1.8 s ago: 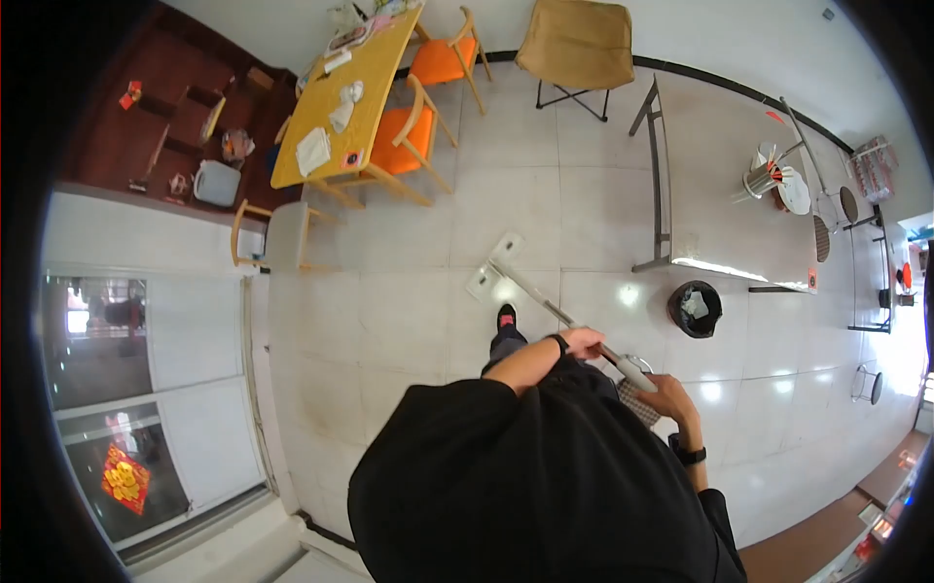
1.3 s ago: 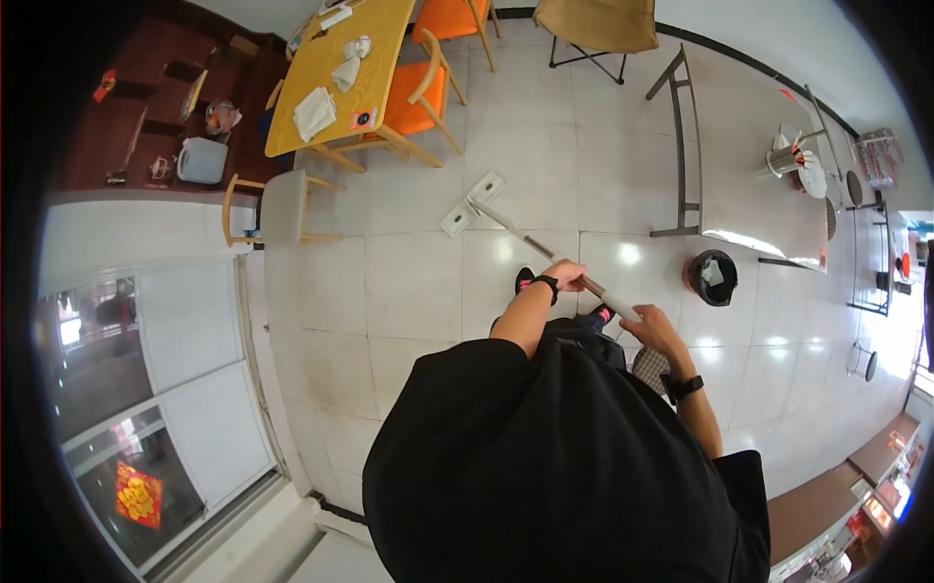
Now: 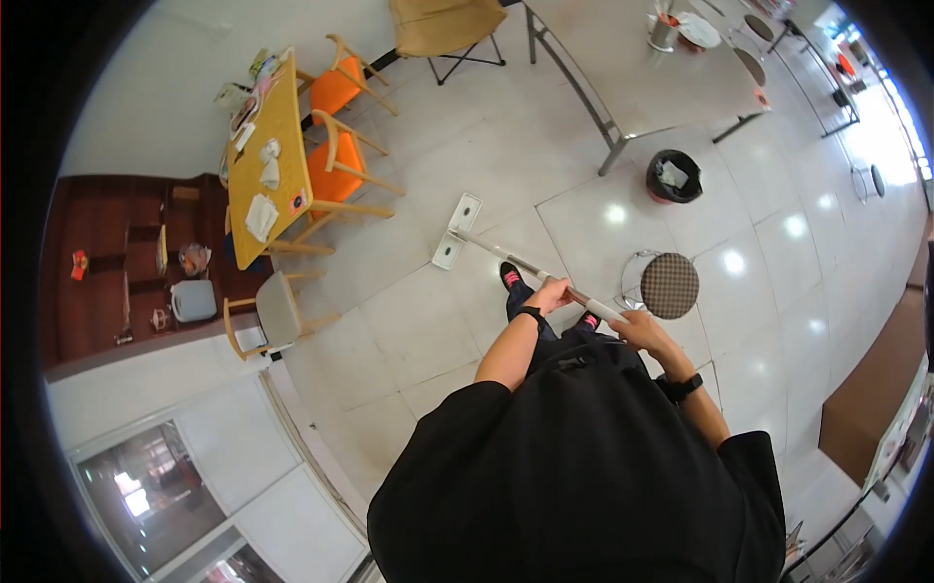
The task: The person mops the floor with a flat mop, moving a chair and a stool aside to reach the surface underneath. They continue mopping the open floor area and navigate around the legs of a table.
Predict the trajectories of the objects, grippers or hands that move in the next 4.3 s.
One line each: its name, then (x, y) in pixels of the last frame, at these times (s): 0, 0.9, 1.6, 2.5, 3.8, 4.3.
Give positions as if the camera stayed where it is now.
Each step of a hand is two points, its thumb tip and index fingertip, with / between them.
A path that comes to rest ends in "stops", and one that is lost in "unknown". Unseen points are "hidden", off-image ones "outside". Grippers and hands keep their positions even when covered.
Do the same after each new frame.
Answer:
white flat mop: (520, 262) (613, 275) (579, 252) (494, 143) (473, 116) (459, 154)
left hand: (570, 278)/(574, 285) (632, 322)/(630, 329) (604, 315)/(600, 319) (501, 169)/(514, 182) (446, 179)/(436, 182) (437, 231)/(424, 242)
right hand: (614, 323)/(618, 331) (656, 389)/(659, 382) (607, 379)/(614, 374) (493, 188)/(496, 199) (465, 144)/(471, 161) (469, 210)/(464, 208)

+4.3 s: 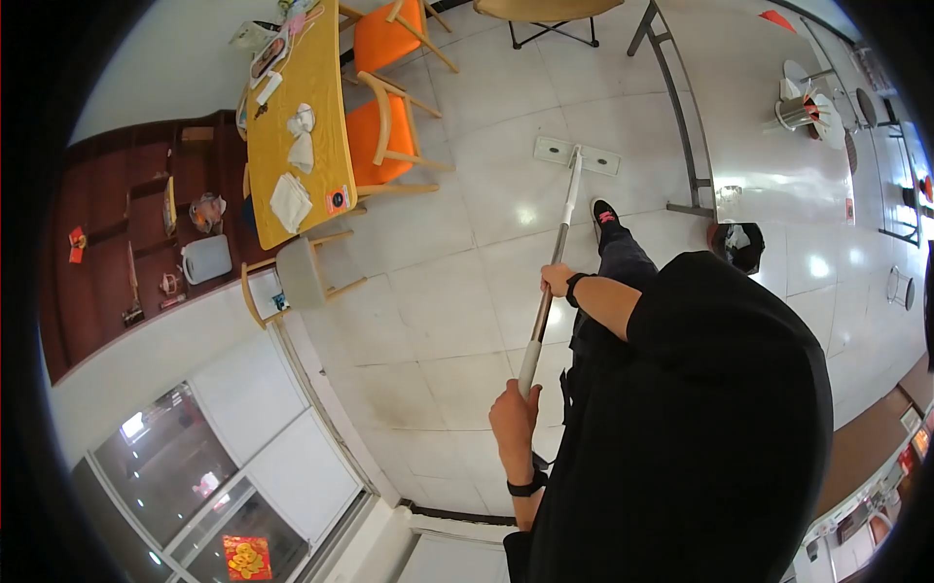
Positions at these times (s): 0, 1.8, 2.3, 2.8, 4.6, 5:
white flat mop: (560, 242) (553, 139) (535, 215) (533, 181) (539, 292) (541, 335)
left hand: (536, 387)/(521, 393) (533, 256)/(514, 254) (536, 360)/(522, 363) (539, 313)/(528, 321) (560, 434)/(549, 437) (575, 460)/(567, 461)
right hand: (549, 288)/(545, 285) (531, 187)/(529, 190) (523, 259)/(522, 264) (534, 242)/(534, 243) (536, 328)/(537, 332) (550, 352)/(551, 358)

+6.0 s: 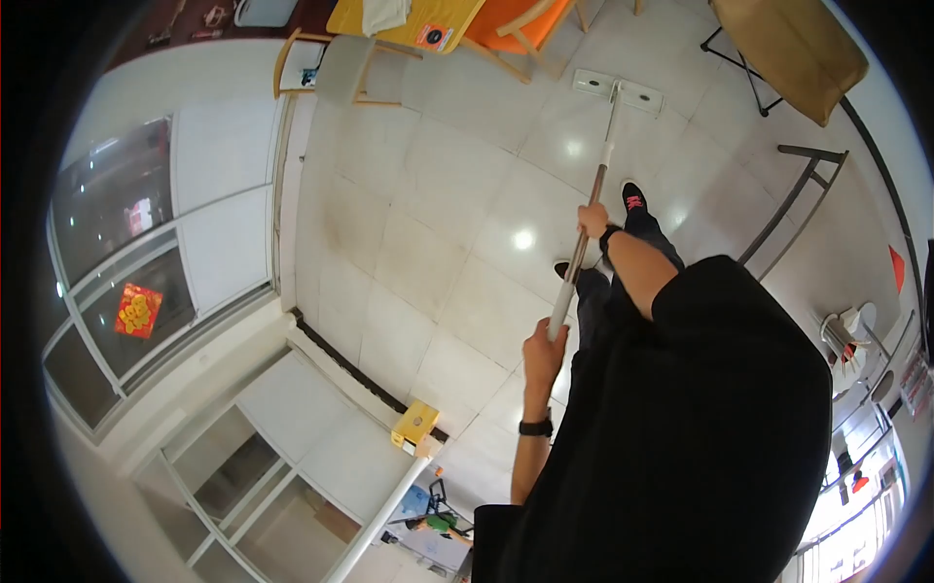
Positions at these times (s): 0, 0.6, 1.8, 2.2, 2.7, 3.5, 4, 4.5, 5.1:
white flat mop: (598, 181) (663, 97) (635, 214) (599, 329) (537, 402) (578, 335) (618, 268) (631, 203) (491, 277)
left hand: (564, 326)/(552, 322) (649, 208)/(629, 209) (639, 225)/(634, 235) (591, 331)/(587, 333) (529, 392)/(525, 392) (563, 345)/(562, 346) (604, 296)/(604, 296) (633, 226)/(627, 230) (513, 284)/(512, 285)
right hand: (582, 207)/(580, 220) (639, 121)/(639, 128) (605, 308)/(596, 313) (543, 406)/(534, 405) (464, 462)/(475, 451) (491, 437)/(497, 435) (540, 401)/(554, 399) (571, 333)/(570, 336) (423, 382)/(433, 392)

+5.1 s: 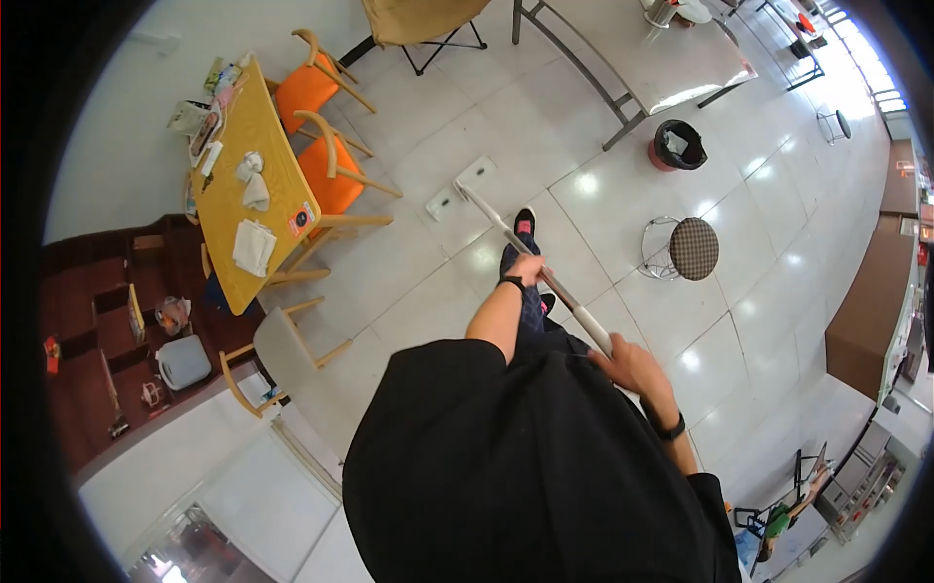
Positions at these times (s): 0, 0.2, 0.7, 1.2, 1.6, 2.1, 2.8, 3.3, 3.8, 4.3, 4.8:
white flat mop: (517, 243) (550, 292) (538, 315) (495, 327) (503, 351) (559, 445) (570, 457) (570, 386) (551, 294) (541, 338) (559, 427)
left hand: (544, 256)/(545, 261) (580, 308)/(582, 312) (560, 334)/(559, 334) (517, 327)/(515, 332) (524, 341)/(522, 346) (570, 451)/(569, 448) (574, 469)/(570, 463) (574, 395)/(572, 394) (558, 313)/(558, 318) (546, 359)/(544, 364) (569, 425)/(568, 429)
right hand: (596, 350)/(618, 352) (636, 404)/(656, 409) (586, 436)/(601, 441) (491, 442)/(518, 453) (512, 460)/(528, 468) (574, 538)/(576, 532) (573, 547)/(575, 540) (579, 477)/(578, 472) (554, 386)/(555, 388) (531, 435)/(527, 433) (565, 520)/(560, 514)

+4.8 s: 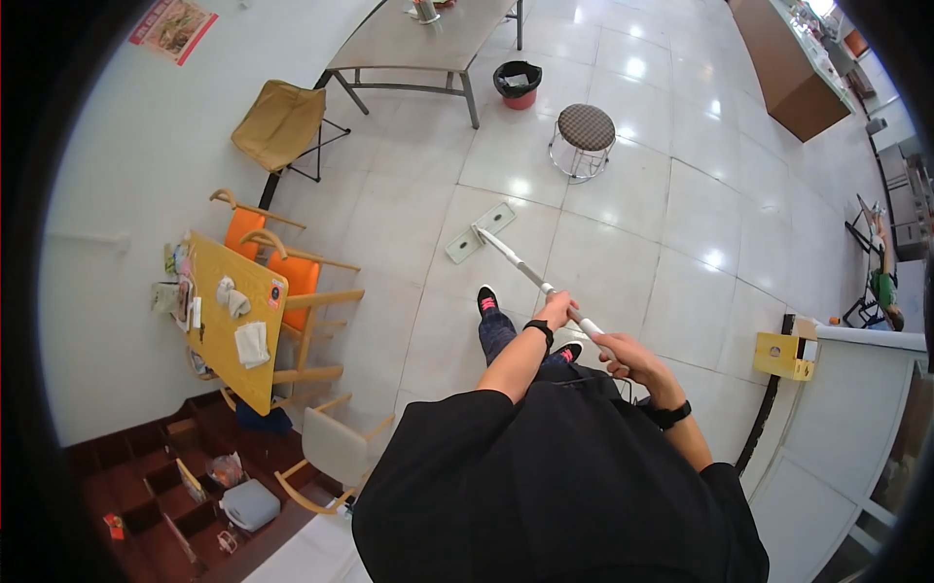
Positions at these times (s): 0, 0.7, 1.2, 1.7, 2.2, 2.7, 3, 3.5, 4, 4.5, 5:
white flat mop: (531, 275) (551, 282) (494, 216) (456, 164) (445, 110) (432, 81) (399, 77) (359, 58) (372, 68) (452, 90) (492, 105)
left hand: (565, 293)/(569, 298) (580, 310)/(582, 313) (533, 249)/(532, 254) (500, 191)/(503, 197) (486, 129)/(488, 134) (467, 96)/(470, 100) (434, 90)/(437, 91) (395, 58)/(401, 61) (406, 79)/(410, 81) (489, 114)/(492, 117) (535, 140)/(537, 145)
right hand: (597, 338)/(596, 346) (615, 362)/(616, 366) (553, 277)/(558, 285) (506, 190)/(513, 200) (501, 111)/(508, 119) (483, 62)/(490, 69) (441, 54)/(448, 60) (387, 18)/(393, 20) (398, 36)/(410, 40) (498, 64)/(510, 79) (544, 99)/(556, 110)

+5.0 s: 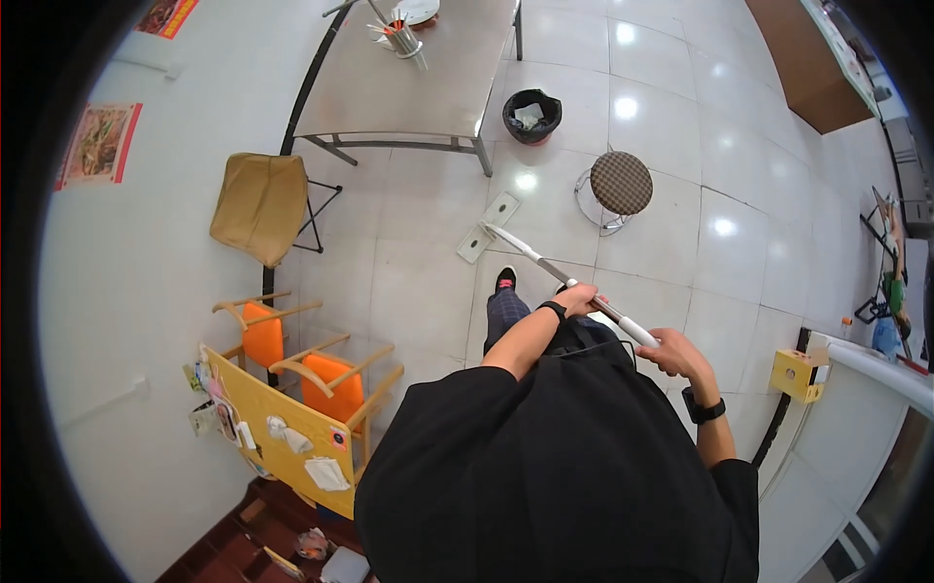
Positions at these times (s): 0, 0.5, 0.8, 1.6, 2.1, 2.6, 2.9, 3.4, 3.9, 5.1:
white flat mop: (553, 270) (482, 252) (469, 244) (499, 310) (578, 396) (471, 380) (414, 368) (400, 383) (536, 437) (544, 448)
left hand: (597, 288)/(598, 289) (527, 263)/(533, 264) (508, 246)/(514, 250) (520, 311)/(521, 313) (603, 402)/(603, 403) (502, 369)/(508, 372) (447, 361)/(453, 361) (432, 381)/(437, 380) (574, 435)/(575, 432) (584, 450)/(581, 447)
right hand: (643, 349)/(651, 350) (563, 314)/(577, 317) (539, 293)/(555, 296) (553, 402)/(565, 401) (632, 487)/(645, 486) (537, 447)/(551, 443) (467, 429)/(484, 428) (448, 447)/(462, 442) (603, 507)/(611, 501) (599, 526)/(605, 525)

